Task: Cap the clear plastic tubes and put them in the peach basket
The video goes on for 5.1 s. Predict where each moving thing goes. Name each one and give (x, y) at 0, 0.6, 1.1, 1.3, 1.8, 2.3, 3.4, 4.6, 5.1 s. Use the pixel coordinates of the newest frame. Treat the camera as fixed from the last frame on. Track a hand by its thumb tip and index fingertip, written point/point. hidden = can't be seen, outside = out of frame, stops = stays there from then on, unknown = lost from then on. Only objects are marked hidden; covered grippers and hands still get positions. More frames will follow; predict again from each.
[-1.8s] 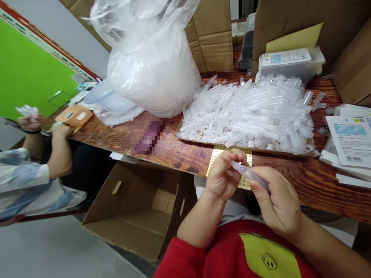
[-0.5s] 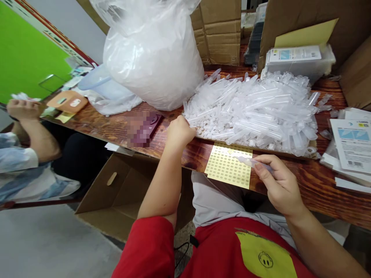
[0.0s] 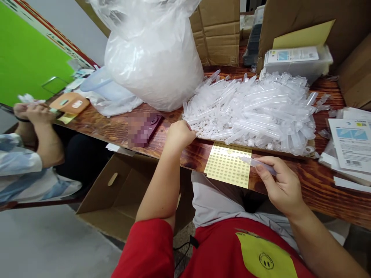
clear plastic tube: (259, 164) (265, 163) (264, 163) (263, 163) (260, 157) (249, 152) (309, 157) (311, 172) (293, 172)
small clear plastic cap: hidden hidden (206, 115) (212, 110) (216, 112) (213, 119) hidden (292, 157) (272, 159)
left hand: (193, 134)/(190, 131) (195, 128)/(195, 125) (207, 119)/(208, 114) (215, 112)/(210, 109) (218, 114)/(214, 113) (216, 115)/(212, 122) (335, 187)/(323, 178) (303, 155)/(284, 155) (279, 155)/(267, 175)
right hand: (258, 166)/(256, 163) (264, 165)/(261, 160) (261, 165)/(258, 161) (262, 165)/(258, 161) (259, 160)/(255, 153) (248, 156)/(244, 149) (332, 144)/(299, 153) (303, 178)/(313, 175) (290, 181)/(295, 175)

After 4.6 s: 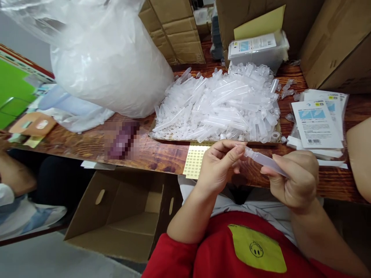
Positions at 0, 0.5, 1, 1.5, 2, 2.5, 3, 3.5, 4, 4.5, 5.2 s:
clear plastic tube: (265, 161) (244, 164) (242, 170) (246, 162) (256, 169) (313, 142) (291, 141) (277, 130) stops
small clear plastic cap: (246, 149) (228, 154) (233, 164) (235, 159) (243, 167) (298, 131) hidden hidden hidden hidden hidden
left hand: (250, 146)/(243, 147) (229, 150)/(228, 169) (233, 156)/(229, 176) (235, 154)/(232, 169) (245, 169)/(242, 177) (236, 152)/(232, 156) (170, 130)/(173, 126) (172, 130)/(175, 126) (169, 122)/(164, 119) (169, 118)/(174, 115) (246, 169)/(237, 169)
right hand: (262, 167)/(266, 163) (249, 172)/(250, 166) (245, 176)/(251, 174) (258, 165)/(255, 165) (271, 167)/(263, 174) (309, 149)/(312, 142) (301, 143)/(295, 132) (269, 161)/(259, 159) (253, 149)/(251, 159) (203, 174)/(203, 167) (246, 148)/(248, 145)

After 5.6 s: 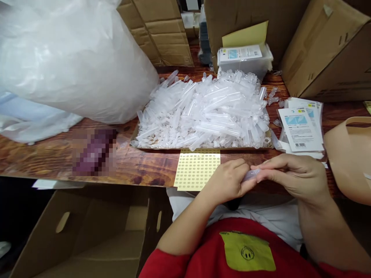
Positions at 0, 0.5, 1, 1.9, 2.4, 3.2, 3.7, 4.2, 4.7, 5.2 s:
clear plastic tube: (250, 175) (255, 173) (249, 170) (250, 172) (254, 176) (252, 179) (257, 182) (339, 188) outside outside
small clear plastic cap: (258, 171) (262, 171) (261, 170) (260, 168) (265, 174) (257, 179) (268, 182) (316, 170) hidden hidden
left hand: (260, 179)/(247, 178) (262, 178)/(249, 178) (264, 178)/(247, 176) (254, 175)/(249, 174) (253, 179)/(248, 178) (253, 179)/(248, 177) (251, 179)/(247, 178) (255, 175)/(266, 182) (268, 178)/(284, 179) (270, 170)/(278, 169)
right hand: (257, 170)/(261, 171) (264, 167)/(262, 174) (267, 149)/(262, 141) (262, 170)/(257, 170) (262, 174)/(259, 173) (257, 175)/(261, 183) (261, 182)/(260, 186) (338, 205)/(335, 208) outside (300, 150)/(292, 147)

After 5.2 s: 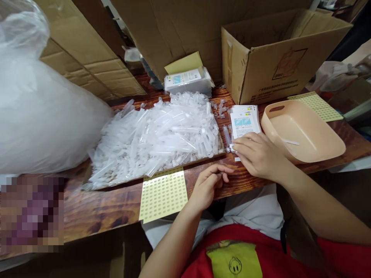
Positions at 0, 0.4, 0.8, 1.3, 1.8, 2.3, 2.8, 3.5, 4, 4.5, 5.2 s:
clear plastic tube: (227, 135) (227, 135) (227, 135) (227, 131) (292, 139) hidden hidden hidden hidden hidden hidden
clear plastic tube: hidden hidden hidden hidden hidden (214, 137) (224, 131) (226, 150) (230, 139) (297, 140) hidden
left hand: (223, 177)/(232, 173) (222, 179)/(232, 179) (220, 180)/(231, 181) (223, 177)/(230, 167) (230, 179)/(226, 168) (212, 172)/(215, 165) (210, 173)/(217, 170) (215, 174)/(218, 168) (210, 174)/(211, 171) (217, 177)/(226, 165) (213, 180)/(214, 175)
right hand: (242, 152)/(237, 150) (237, 151)/(233, 143) (237, 150)/(237, 146) (224, 135)/(230, 137) (286, 138)/(301, 148) (215, 142)/(210, 135) (231, 127)/(235, 127) (219, 153)/(221, 144) (237, 139)/(236, 137) (289, 143)/(295, 132) (213, 145)/(217, 142)

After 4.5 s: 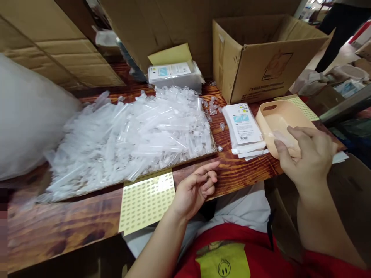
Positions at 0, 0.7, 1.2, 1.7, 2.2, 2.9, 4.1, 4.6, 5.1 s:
clear plastic tube: hidden (202, 148) (214, 145) (286, 137) hidden hidden hidden hidden hidden
clear plastic tube: hidden hidden hidden hidden (195, 154) (295, 134) hidden hidden hidden
clear plastic tube: hidden hidden hidden hidden hidden hidden (202, 142) (215, 136) (290, 138)
left hand: (209, 178)/(217, 165) (204, 181)/(206, 175) (206, 176)/(208, 168) (205, 179)/(209, 174) (202, 180)/(205, 181) (201, 180)/(207, 163) (197, 177)/(201, 171) (193, 171)/(198, 171) (196, 179)/(202, 162)
right hand: (277, 142)/(283, 132) (203, 144)/(207, 141) (216, 146)/(214, 145) (285, 140)/(285, 123) (195, 158)/(191, 155) (293, 146)/(302, 129) (204, 141)/(197, 145) (212, 136)/(214, 133) (283, 143)/(290, 118)

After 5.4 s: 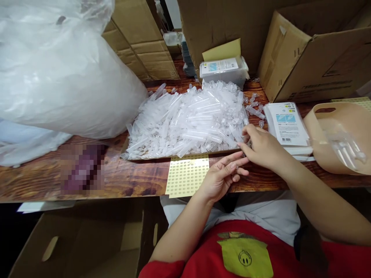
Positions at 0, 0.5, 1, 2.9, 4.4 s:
clear plastic tube: (243, 140) (255, 139) hidden hidden hidden
left hand: (240, 165)/(243, 153) (238, 162)/(241, 154) (233, 161)/(235, 155) (236, 172)/(232, 167) (228, 162)/(229, 166)
right hand: (243, 142)/(245, 136) (258, 137)/(254, 136) unknown

